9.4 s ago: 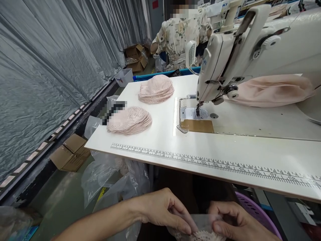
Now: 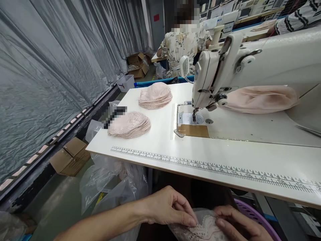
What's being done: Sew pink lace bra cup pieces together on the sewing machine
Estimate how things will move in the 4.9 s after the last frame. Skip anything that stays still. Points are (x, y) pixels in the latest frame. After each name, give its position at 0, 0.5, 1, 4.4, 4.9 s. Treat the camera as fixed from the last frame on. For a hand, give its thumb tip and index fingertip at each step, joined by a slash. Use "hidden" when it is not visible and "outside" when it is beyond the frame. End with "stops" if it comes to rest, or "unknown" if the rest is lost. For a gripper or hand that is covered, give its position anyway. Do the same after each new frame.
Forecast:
pink lace cup piece with sheer mesh lining: (202, 226) (220, 188) hidden (219, 227) (218, 172)
left hand: (204, 226)/(198, 224) (220, 184)/(188, 189) (174, 99)/(163, 105) (220, 239)/outside unknown

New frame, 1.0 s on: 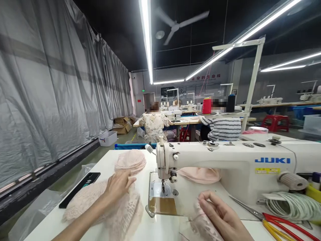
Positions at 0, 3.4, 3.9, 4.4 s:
pink lace cup piece with sheer mesh lining: hidden outside outside (180, 212)
left hand: (143, 177)/(135, 181) outside unknown

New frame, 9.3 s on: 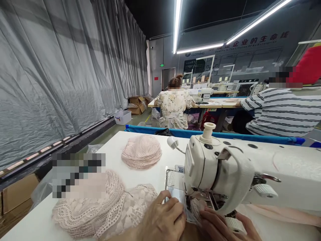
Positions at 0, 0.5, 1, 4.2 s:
pink lace cup piece with sheer mesh lining: (197, 209) (205, 226) hidden hidden
left hand: (185, 215)/(185, 215) outside unknown

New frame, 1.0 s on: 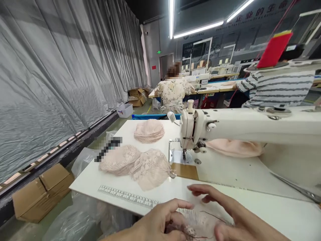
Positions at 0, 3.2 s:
pink lace cup piece with sheer mesh lining: (195, 224) outside
left hand: outside/(190, 207) outside
right hand: outside/(194, 208) outside

